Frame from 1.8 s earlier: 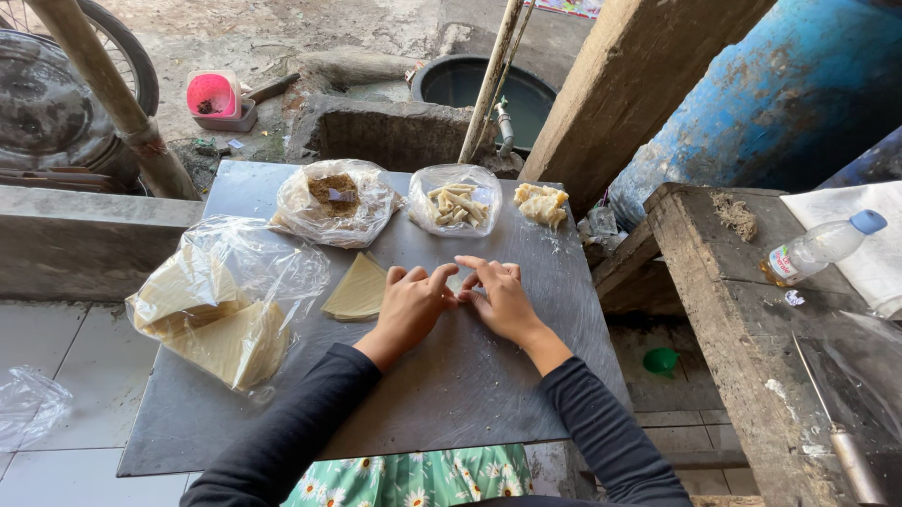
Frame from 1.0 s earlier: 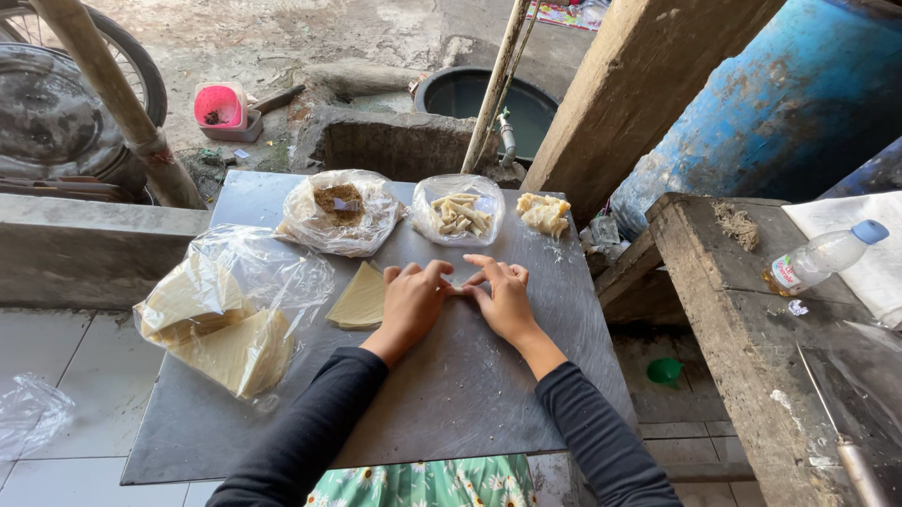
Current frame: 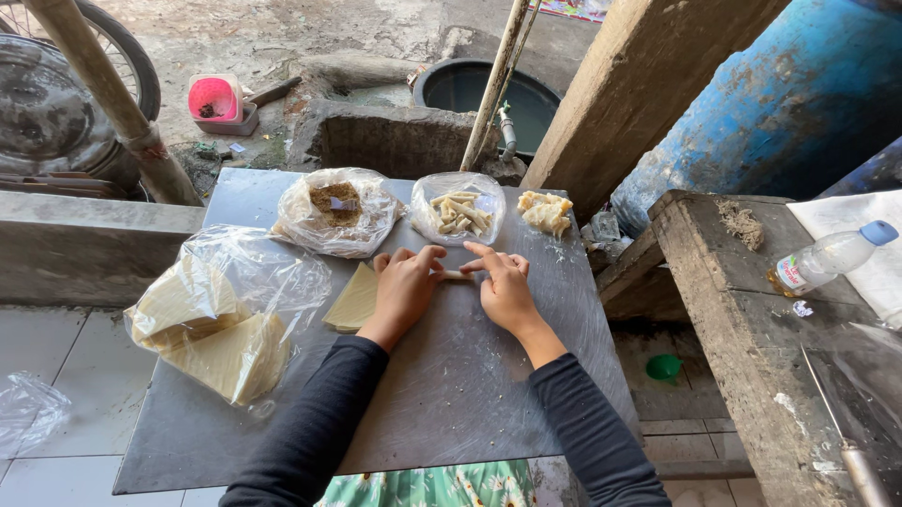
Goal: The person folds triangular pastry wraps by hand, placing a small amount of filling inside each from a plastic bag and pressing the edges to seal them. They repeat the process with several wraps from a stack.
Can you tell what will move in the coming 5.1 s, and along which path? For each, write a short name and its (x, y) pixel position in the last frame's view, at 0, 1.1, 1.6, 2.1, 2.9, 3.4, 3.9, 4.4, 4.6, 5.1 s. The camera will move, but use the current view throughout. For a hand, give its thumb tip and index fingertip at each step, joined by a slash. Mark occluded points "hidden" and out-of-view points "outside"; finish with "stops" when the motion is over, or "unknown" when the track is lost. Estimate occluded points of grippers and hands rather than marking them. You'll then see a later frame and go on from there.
triangular pastry wrap: (354, 300) (379, 301) (453, 306) (460, 304) (456, 318) stops
left hand: (440, 271)/(442, 253) (380, 306)/(380, 283) (468, 330)/(484, 311) (483, 336)/(484, 312) (442, 322)/(439, 294) unknown
right hand: (491, 278)/(467, 244) (460, 245)/(475, 213) (508, 268)/(522, 242) (498, 291)/(483, 259) (478, 313)/(457, 286) (494, 327)/(457, 280) (500, 311)/(464, 278) (482, 300)/(457, 278) (480, 301)/(458, 279) (484, 299)/(469, 290)

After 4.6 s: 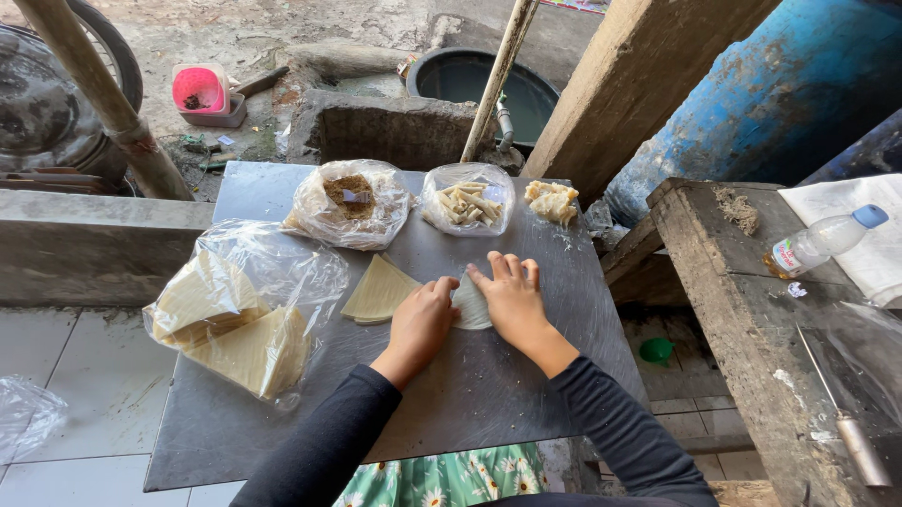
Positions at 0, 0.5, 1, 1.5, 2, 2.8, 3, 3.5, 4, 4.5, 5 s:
small white filling scoop: (355, 196) (355, 196) (355, 196) (349, 196) (354, 196) (362, 195) (382, 190) (480, 292) (481, 283) (482, 272) (355, 206)
right hand: (493, 289)/(470, 268) (498, 287)/(483, 279) (378, 199)/(366, 168) (361, 184)/(343, 173) (361, 188)/(350, 182) (368, 197)/(373, 172) (389, 197)/(397, 170) (488, 293)/(491, 269) (484, 307)/(471, 293) (488, 266)/(480, 245) (367, 195)/(363, 168)

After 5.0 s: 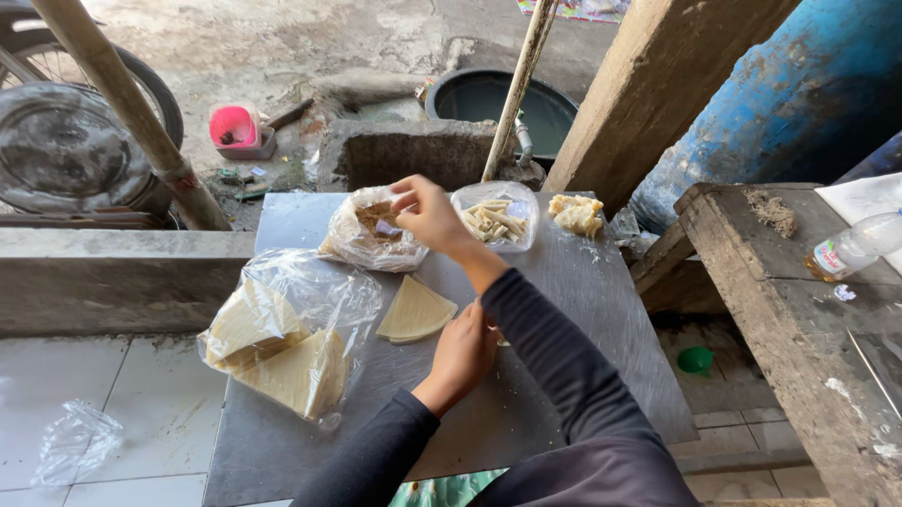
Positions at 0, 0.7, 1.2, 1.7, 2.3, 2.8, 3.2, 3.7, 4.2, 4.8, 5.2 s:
triangular pastry wrap: (500, 338) (515, 316) (508, 307) (509, 306) (510, 309) (502, 307) (507, 315) (502, 300) (508, 305) (505, 302) (504, 295)
left hand: (493, 330)/(490, 307) (502, 330)/(506, 301) (504, 334)/(506, 300) (505, 341)/(511, 300) (505, 330)/(503, 295) (505, 317)/(487, 289) (501, 328)/(504, 297) (501, 312)/(483, 289) (505, 317)/(504, 289) (498, 311)/(497, 288) (495, 295)/(497, 277)
right hand: (398, 217)/(393, 191) (538, 322)/(538, 294) (517, 326)/(519, 296) (513, 322)/(511, 280) (520, 327)/(520, 281) (508, 319)/(503, 278) (514, 321)/(507, 275) (508, 314)/(512, 272) (517, 315)/(507, 277) (517, 309)/(509, 274) (513, 295)/(507, 266)

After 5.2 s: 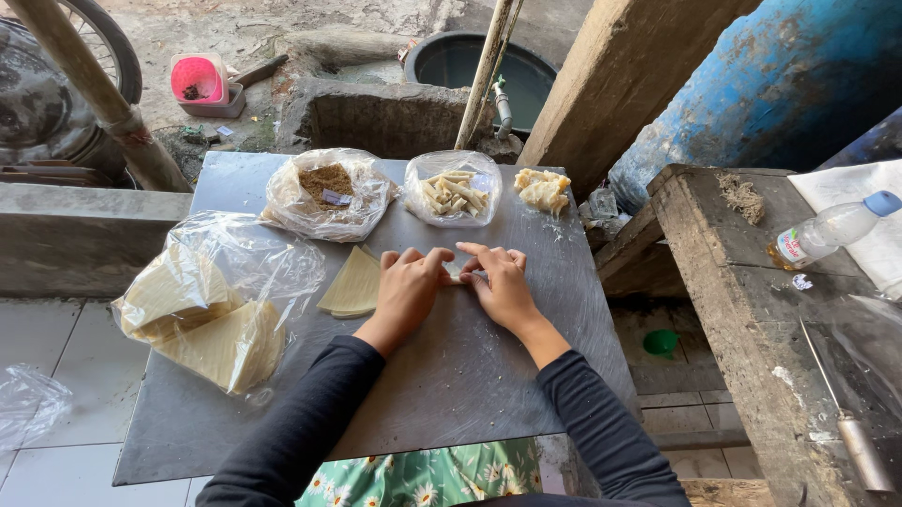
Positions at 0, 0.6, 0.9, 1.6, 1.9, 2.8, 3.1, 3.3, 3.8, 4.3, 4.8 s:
triangular pastry wrap: (455, 275) (453, 268) (450, 261) (451, 231) hidden hidden hidden hidden hidden hidden hidden
triangular pastry wrap: (352, 284) (352, 284) (352, 284) (352, 284) (367, 283) (465, 301) stops
left hand: (446, 274)/(449, 256) (447, 267)/(446, 248) (441, 251)/(437, 231) (416, 250)/(408, 223) (367, 310)/(364, 276) (467, 324)/(469, 292) (442, 316)/(434, 273) stops
right hand: (465, 275)/(459, 244) (463, 266)/(459, 235) (459, 253)/(458, 225) (462, 235)/(463, 210) (417, 191)/(431, 154) (570, 238)/(560, 215) (555, 245)/(528, 222) (496, 285)/(462, 275) (480, 277)/(458, 266) (471, 280)/(448, 261) (448, 224)/(438, 201)

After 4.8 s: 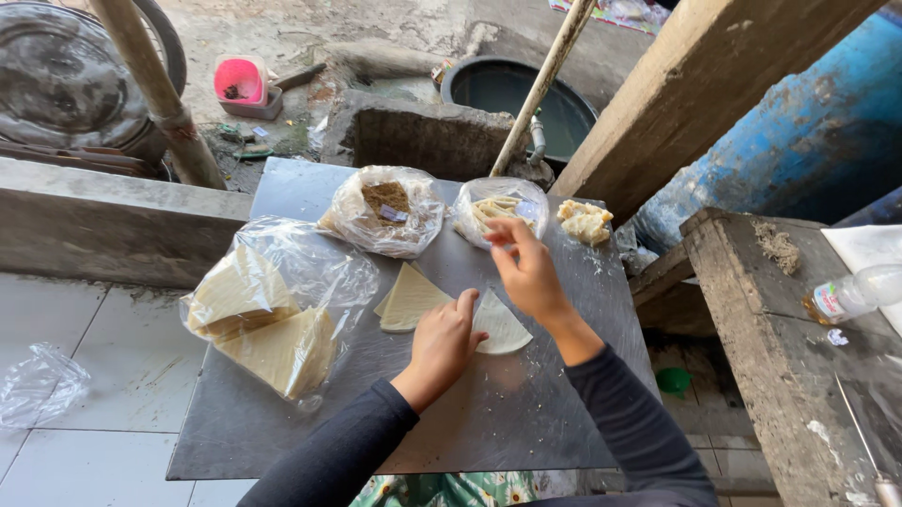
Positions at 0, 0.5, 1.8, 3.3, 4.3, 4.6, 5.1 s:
triangular pastry wrap: (499, 325) (481, 335) (488, 335) (493, 324) (496, 324) stops
left hand: (486, 338)/(473, 294) (474, 344)/(462, 303) (469, 345)/(467, 295) (469, 327)/(469, 291) (480, 334)/(474, 288) stops
right hand: (497, 247)/(491, 223) (389, 215)/(376, 182) (401, 205)/(414, 167) (502, 326)/(480, 306) (446, 205)/(451, 176) (526, 329)/(529, 300) (519, 337)/(532, 301)

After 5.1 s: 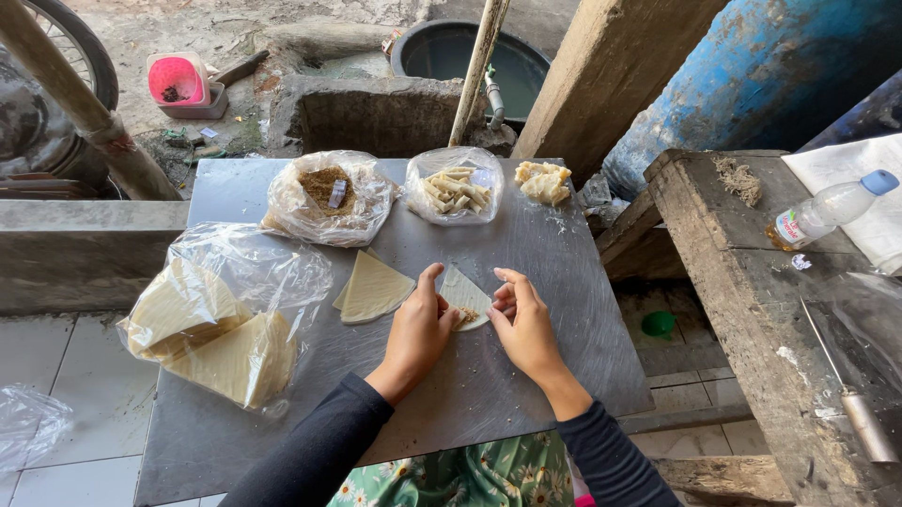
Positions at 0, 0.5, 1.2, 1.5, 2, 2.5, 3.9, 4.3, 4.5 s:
left hand: (454, 313)/(438, 267) (453, 312)/(438, 266) (459, 330)/(467, 302) (455, 312)/(462, 287) (460, 317)/(458, 287) (458, 306)/(446, 281) (454, 314)/(452, 281) (448, 301)/(438, 270) (446, 295)/(434, 266)
right hand: (491, 308)/(498, 272) (466, 309)/(470, 277) (463, 312)/(463, 269) (473, 325)/(467, 265) (472, 309)/(466, 265) (459, 309)/(457, 269) (469, 313)/(464, 270) (463, 296)/(465, 264) (461, 289)/(467, 250)

